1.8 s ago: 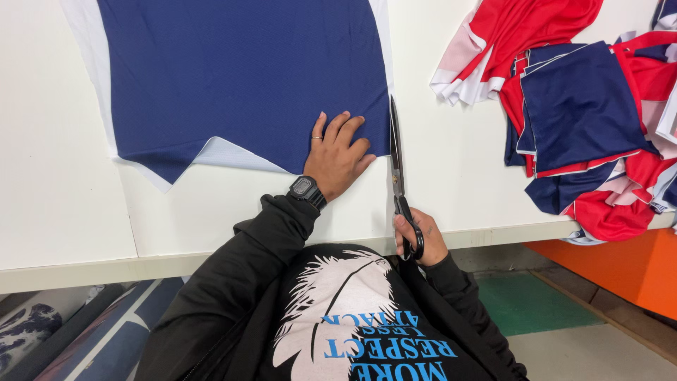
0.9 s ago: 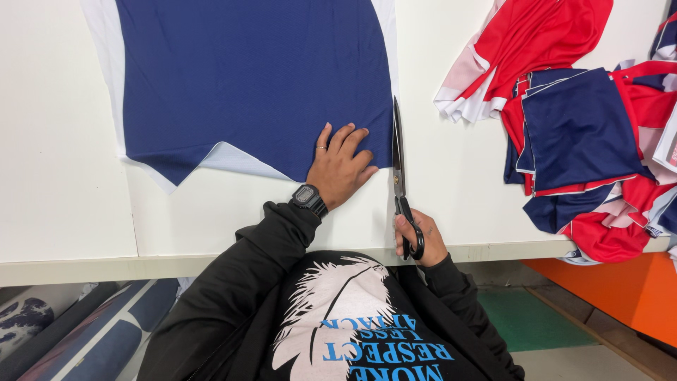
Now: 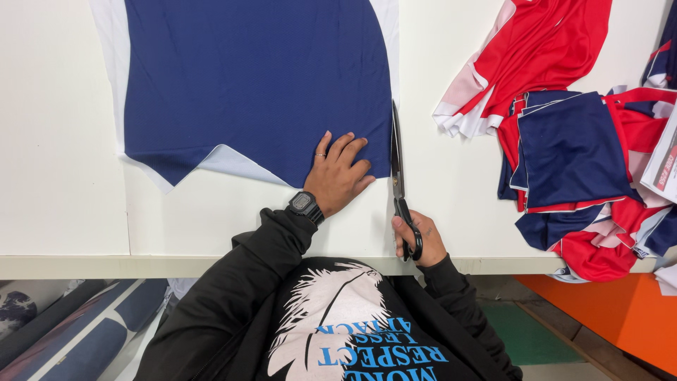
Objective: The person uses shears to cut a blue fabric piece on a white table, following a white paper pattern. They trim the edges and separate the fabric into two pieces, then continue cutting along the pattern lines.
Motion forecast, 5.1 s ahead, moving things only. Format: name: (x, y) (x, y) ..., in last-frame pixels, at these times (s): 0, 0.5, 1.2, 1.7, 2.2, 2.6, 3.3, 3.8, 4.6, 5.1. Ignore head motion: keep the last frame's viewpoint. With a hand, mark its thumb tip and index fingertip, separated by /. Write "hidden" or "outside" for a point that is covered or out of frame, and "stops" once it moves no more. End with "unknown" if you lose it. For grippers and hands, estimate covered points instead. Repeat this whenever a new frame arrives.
black-handled shears: (399, 195) (399, 187) (403, 175) (401, 173) (400, 166) (399, 164) (406, 151) (412, 141) (412, 129) (416, 125)
left hand: (371, 180)/(364, 168) (371, 183)/(365, 171) (373, 181)/(366, 169) (376, 179)/(369, 167) (380, 120)/(363, 73) stops
right hand: (395, 216)/(395, 230) (398, 208)/(395, 223) (402, 197)/(401, 214) (397, 196)/(397, 211) (401, 186)/(398, 206) (396, 187)/(396, 204) (402, 174)/(405, 190) (415, 159)/(413, 179) (416, 146)/(414, 169) (422, 143)/(422, 164)

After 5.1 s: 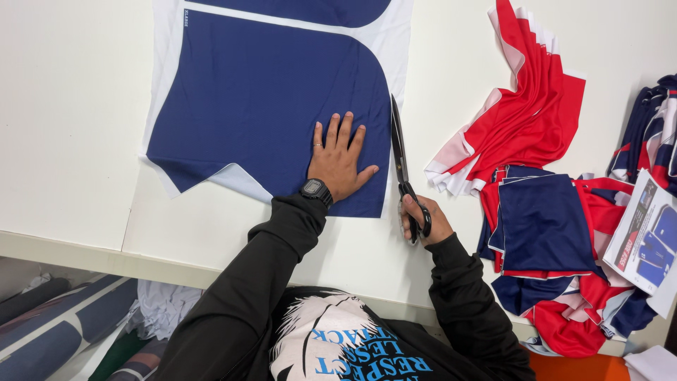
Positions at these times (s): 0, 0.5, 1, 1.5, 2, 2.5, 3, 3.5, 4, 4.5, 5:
black-handled shears: (403, 178) (403, 171) (404, 166) (405, 163) (411, 155) (411, 149) (419, 140) (421, 133) (423, 125) (428, 120) (430, 114)
right hand: (407, 194)/(404, 214) (406, 187)/(405, 208) (409, 182)/(405, 204) (406, 180)/(408, 200) (417, 170)/(415, 192) (415, 167)/(419, 187) (430, 156)/(430, 177) (429, 151)/(434, 171) (436, 139)/(438, 162) (444, 132)/(445, 154) (445, 126)/(451, 147)

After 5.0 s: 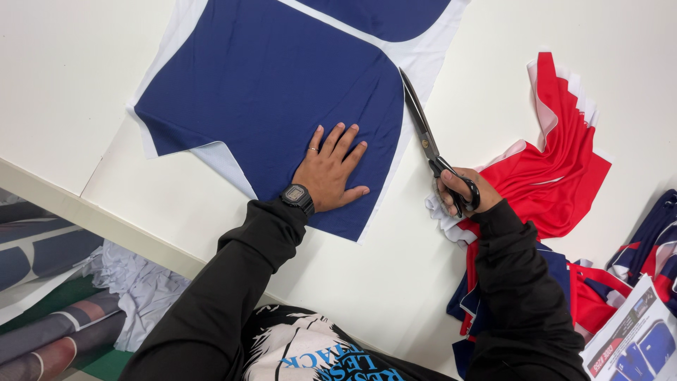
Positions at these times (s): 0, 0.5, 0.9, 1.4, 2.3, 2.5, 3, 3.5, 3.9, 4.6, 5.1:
black-handled shears: (433, 153) (439, 151) (440, 152) (442, 145) (444, 140) (444, 140) (444, 136) (459, 162) (460, 200) (382, 337) (610, 161)
blue fabric sheet with white border: (289, 90) (289, 90) (289, 90) (289, 90) (289, 90) (289, 90) (289, 90) (289, 90) (289, 90) (310, 242) (347, 146)
left hand: (365, 190)/(363, 143) (365, 190)/(362, 143) (364, 193)/(359, 147) (365, 197)/(361, 153) (365, 196)/(360, 153) (364, 196)/(360, 153) (365, 195)/(361, 152) (368, 195)/(362, 153) (335, 185)/(324, 148) (149, 260)/(156, 257) outside
right hand: (444, 169)/(445, 191) (452, 165)/(458, 190) (456, 164)/(453, 186) (458, 157)/(456, 181) (458, 151)/(462, 174) (455, 154)/(462, 171) (463, 146)/(459, 169) (485, 179)/(472, 199) (433, 239)/(456, 237) outside/(384, 378) (551, 176)/(582, 172)

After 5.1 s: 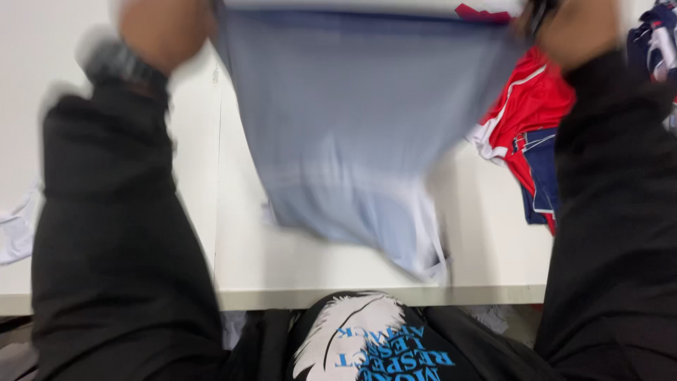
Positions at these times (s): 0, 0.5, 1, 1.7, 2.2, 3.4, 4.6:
black-handled shears: (537, 15) (481, 66) (442, 102) (405, 130) (457, 127) (384, 276) (384, 278)
blue fabric sheet with white border: (354, 132) outside (336, 62) (317, 72) (344, 130) (365, 158) (365, 158)
left hand: (220, 60)/(227, 49) (77, 0)/outside (288, 172)/(293, 145) (302, 214)/(290, 192) (341, 259)/(337, 240) (336, 254)/(330, 233) (339, 254)/(333, 233)
right hand: (507, 54)/(525, 36) outside (435, 131)/(450, 118) (412, 156)/(426, 136) (453, 162)/(471, 150) (400, 317)/(406, 319) (395, 314)/(402, 317)

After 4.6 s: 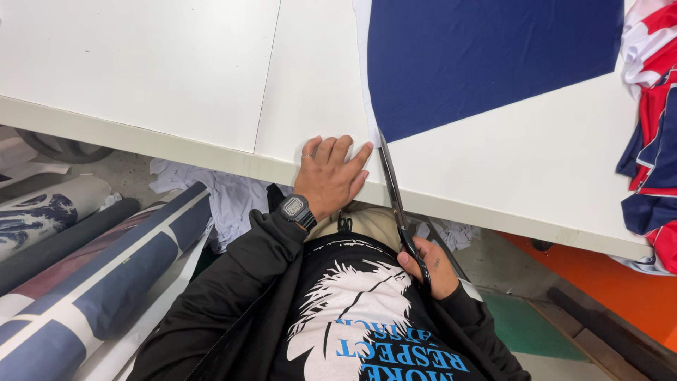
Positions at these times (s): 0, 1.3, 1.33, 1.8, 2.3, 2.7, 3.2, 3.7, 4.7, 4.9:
black-handled shears: (400, 214) (397, 205) (397, 206) (400, 204) (398, 204) (396, 197) (396, 196) (396, 190) (390, 176) (389, 177)
left hand: (365, 172)/(369, 145) (365, 181)/(370, 152) (365, 181)/(371, 153) (367, 183)/(371, 155) (367, 182)/(372, 154) (368, 184)/(373, 156) (372, 184)/(376, 157) (372, 185)/(375, 159) (363, 133)/(373, 101) (364, 134)/(374, 102)
right hand: (400, 255)/(403, 259) (397, 234)/(400, 245) (398, 233)/(401, 246) (400, 231)/(404, 243) (397, 231)/(399, 242) (398, 224)/(400, 239) (394, 224)/(398, 239) (394, 217)/(397, 233) (386, 207)/(388, 224) (384, 206)/(386, 223)

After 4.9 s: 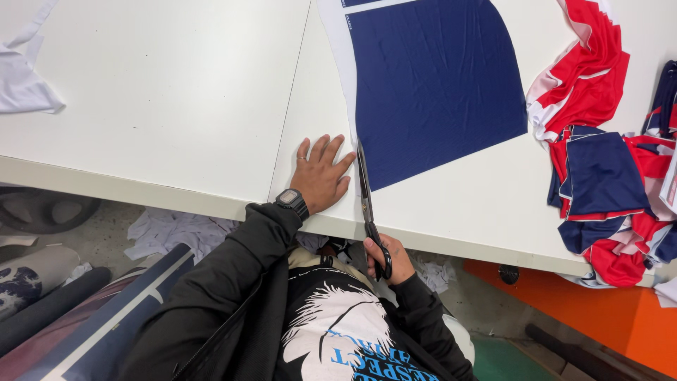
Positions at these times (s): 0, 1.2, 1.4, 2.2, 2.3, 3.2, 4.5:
black-handled shears: (368, 214) (367, 202) (367, 202) (366, 193) (366, 192) (362, 182) (367, 179)
left hand: (345, 179)/(351, 154) (347, 176)/(353, 153) (346, 176)/(353, 154) (347, 175)/(354, 152) (346, 155)/(354, 130) (346, 132)/(357, 109) (351, 132)/(361, 110)
right hand: (366, 238)/(368, 254) (361, 226)/(364, 242) (363, 225)/(366, 243) (362, 217)/(365, 235) (365, 216)/(364, 233) (356, 203)/(357, 222) (361, 199)/(361, 219)

